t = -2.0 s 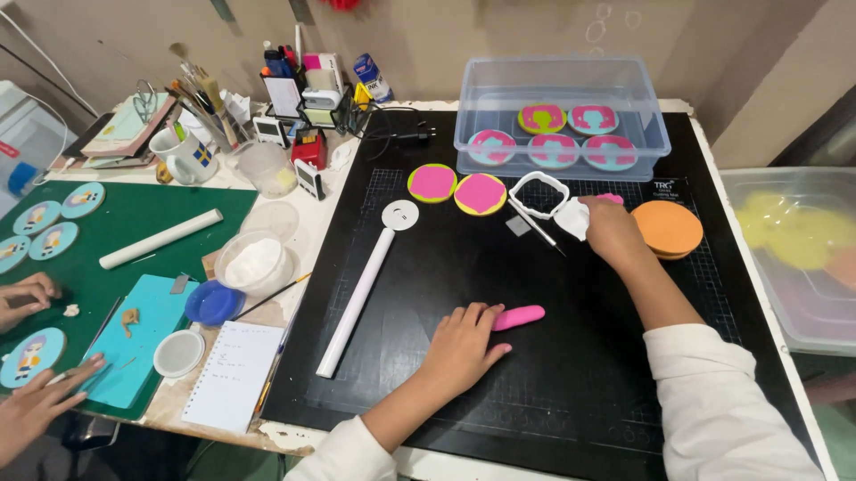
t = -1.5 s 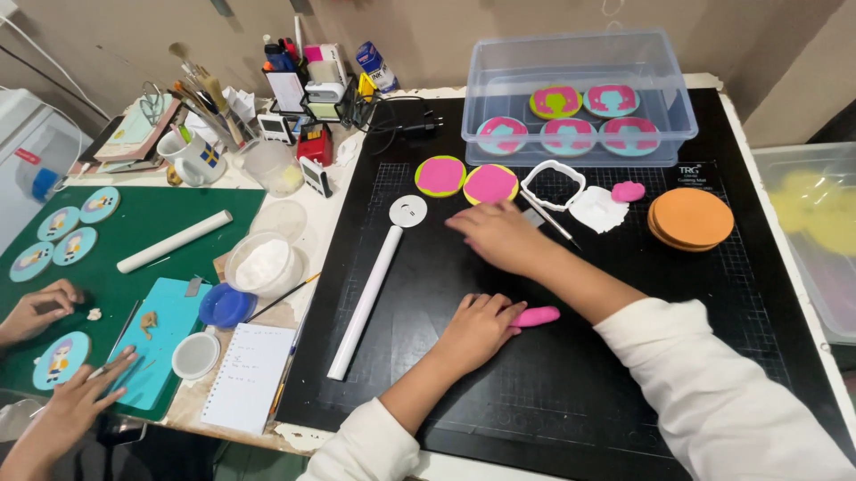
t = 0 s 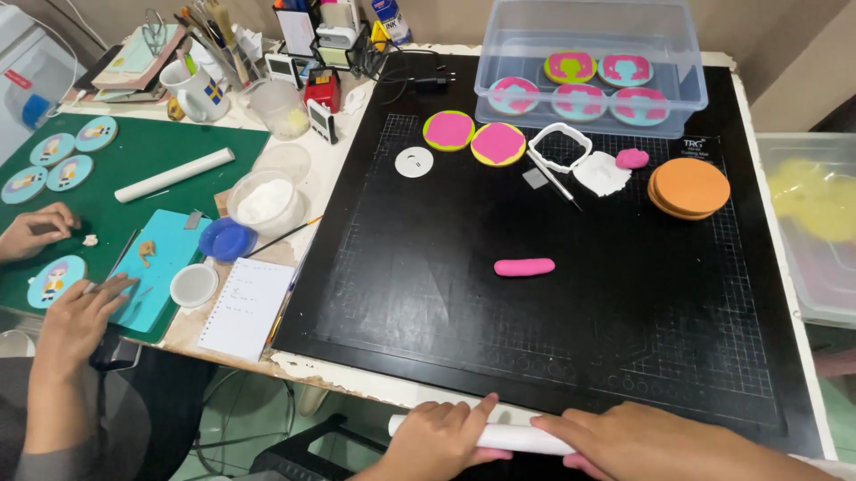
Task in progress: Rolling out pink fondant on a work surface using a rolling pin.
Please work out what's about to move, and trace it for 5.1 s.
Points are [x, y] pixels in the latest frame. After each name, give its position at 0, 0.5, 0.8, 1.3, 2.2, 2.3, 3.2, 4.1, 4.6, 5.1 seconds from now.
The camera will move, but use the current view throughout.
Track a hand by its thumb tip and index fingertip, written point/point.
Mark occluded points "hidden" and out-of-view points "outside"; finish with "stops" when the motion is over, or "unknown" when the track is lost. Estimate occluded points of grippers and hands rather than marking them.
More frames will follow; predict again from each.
white rolling pin: [492, 436] [749, 320] [825, 214] [732, 186] [703, 196] [710, 197] [717, 193] [691, 212] [693, 207] [686, 204]
large piece of pink fondant: [524, 267] [524, 267] [524, 267] [524, 267] [524, 267] [524, 267] [524, 267] [544, 258] [525, 293] [519, 279]
left hand: [512, 458]/[488, 396] outside/[447, 466] [551, 369]/[569, 368] [577, 289]/[579, 247] outside/[682, 456] outside [524, 416]/[518, 411] [575, 224]/[577, 187] [535, 311]/[536, 252] [505, 281]/[498, 263]
right hand: [568, 463]/[536, 426] [839, 384]/[789, 346] [821, 275]/[773, 266] [748, 234]/[710, 232] [726, 235]/[690, 237] [732, 235]/[696, 236] [715, 244]/[693, 234] [698, 250]/[670, 245] [698, 249]/[673, 242] [663, 267]/[655, 253]

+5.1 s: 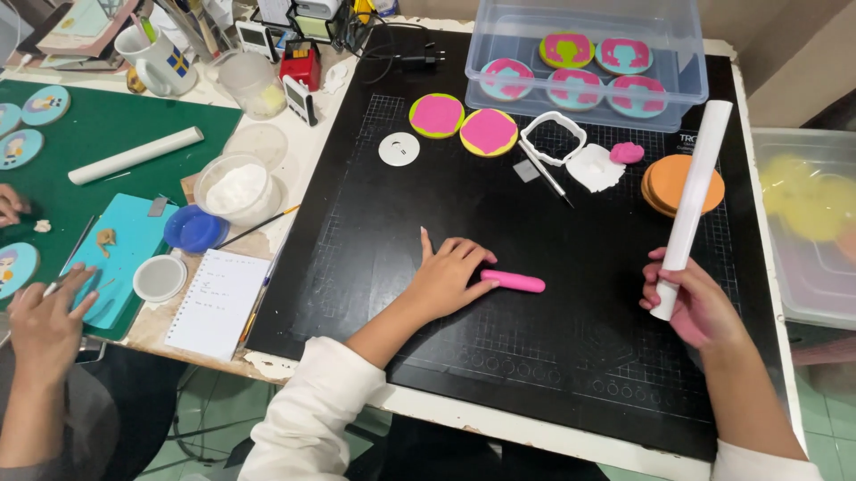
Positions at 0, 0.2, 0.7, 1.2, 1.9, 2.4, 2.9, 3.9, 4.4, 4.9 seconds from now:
white rolling pin: [691, 210] [675, 214] [593, 238] [543, 247] [535, 267] [531, 271] [534, 265] [529, 269] [528, 282] [530, 263]
large piece of pink fondant: [512, 281] [513, 278] [512, 273] [515, 263] stops
left hand: [498, 284]/[490, 264] [495, 287]/[490, 264] [491, 277]/[485, 264] [449, 246]/[471, 230] [489, 229]/[478, 240] [500, 249]/[482, 265] [502, 236]/[488, 241] [479, 232]/[494, 195] [474, 251]/[480, 217] [478, 218]/[490, 180]
right hand: [661, 273]/[653, 257] [653, 275]/[642, 256] [611, 278]/[594, 272] [594, 263]/[597, 274] [578, 249]/[593, 286] [563, 259]/[572, 249] [572, 251]/[586, 276] [579, 256]/[587, 263] [581, 279]/[589, 284] [583, 240]/[589, 254]

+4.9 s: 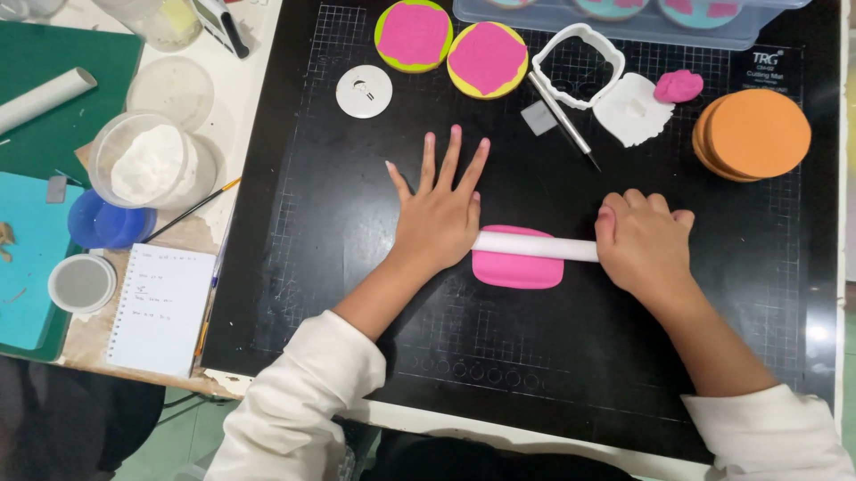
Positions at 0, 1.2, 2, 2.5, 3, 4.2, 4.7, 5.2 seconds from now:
white rolling pin: [538, 246] [535, 272] [547, 188] [531, 203] [523, 228] [539, 214] [526, 259] [524, 293]
left hand: [471, 196]/[487, 141] [487, 264]/[469, 215] [495, 94]/[502, 38] [460, 208]/[474, 176] [483, 200]/[462, 156] [490, 153]/[487, 134] [480, 211]/[482, 168] [471, 259]/[464, 216]
right hand: [605, 211]/[610, 225] [583, 289]/[594, 257] [621, 123]/[623, 83] [585, 223]/[575, 193] [561, 198]/[574, 152] [604, 172]/[604, 152] [571, 242]/[591, 203] [562, 307]/[572, 260]

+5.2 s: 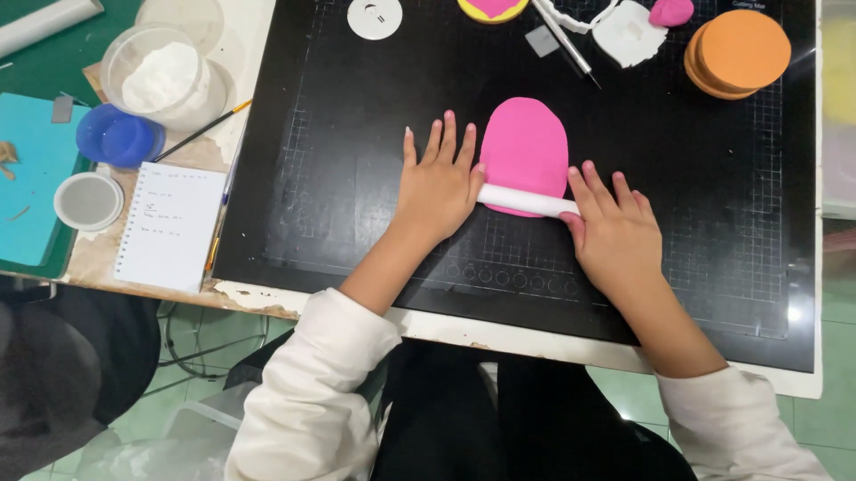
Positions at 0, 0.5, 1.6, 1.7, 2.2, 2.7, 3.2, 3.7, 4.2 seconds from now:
white rolling pin: [530, 202] [526, 201] [527, 211] [522, 221] [548, 136] [546, 151] [553, 230] [538, 134] [540, 132]
left hand: [481, 163]/[473, 128] [469, 211]/[471, 182] [475, 185]/[463, 155] [476, 206]/[464, 168] [476, 146]/[493, 125] [500, 106]/[485, 73] [476, 235]/[489, 200] [453, 129]/[471, 108] [496, 44]/[491, 3]
right hand: [565, 214]/[573, 172] [574, 224]/[571, 197] [566, 227]/[577, 187] [573, 242]/[574, 206] [613, 149]/[600, 125] [593, 116]/[607, 83] [622, 247]/[612, 219] [605, 158]/[596, 135] [578, 77]/[602, 21]

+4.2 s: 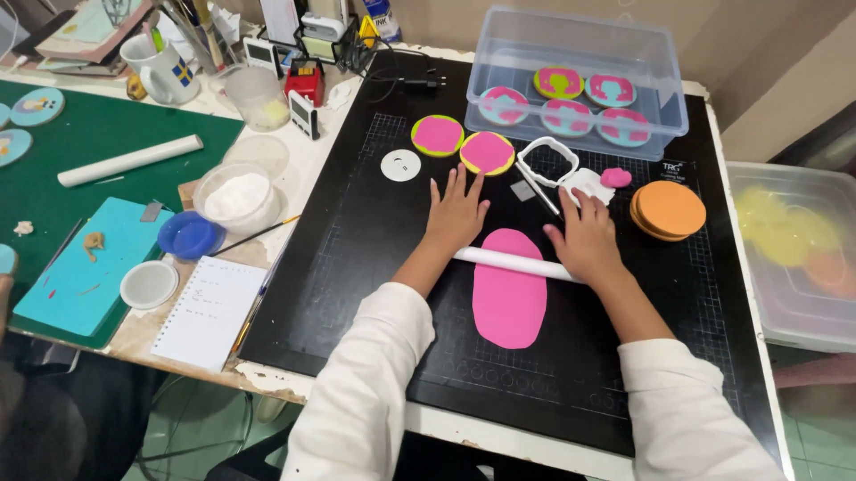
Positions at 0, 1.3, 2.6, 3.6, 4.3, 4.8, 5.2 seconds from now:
white rolling pin: [522, 265] [527, 269] [525, 359] [519, 247] [520, 258] [511, 226] [505, 217]
left hand: [486, 202]/[482, 175] [470, 268]/[477, 246] [464, 350]/[471, 325] [485, 161]/[488, 134] [493, 228]/[484, 193] [514, 246]/[529, 223] [525, 404]/[526, 342]
right hand: [548, 227]/[563, 190] [592, 292]/[564, 267] [585, 388]/[583, 360] [579, 173]/[582, 159] [543, 226]/[574, 191] [531, 233]/[530, 211] [544, 236]/[538, 211]

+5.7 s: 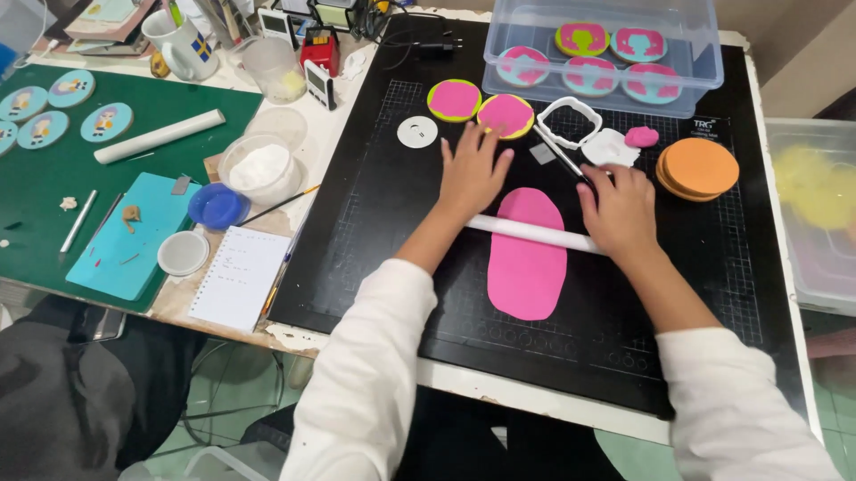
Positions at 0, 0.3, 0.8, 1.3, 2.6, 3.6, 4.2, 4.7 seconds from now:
white rolling pin: [535, 234] [529, 257] [513, 319] [537, 219] [528, 347] [522, 305] [540, 236] [542, 277]
left hand: [511, 152]/[504, 127] [502, 209]/[493, 180] [444, 314]/[465, 281] [477, 217]/[488, 201] [505, 360]/[508, 319] [496, 329]/[493, 284] [515, 173]/[500, 131] [496, 302]/[495, 262]
right hand: [579, 187]/[585, 169] [555, 241]/[576, 211] [591, 354]/[552, 320] [599, 247]/[574, 220] [603, 375]/[554, 357] [580, 333]/[562, 310] [586, 186]/[614, 164] [574, 298]/[577, 265]

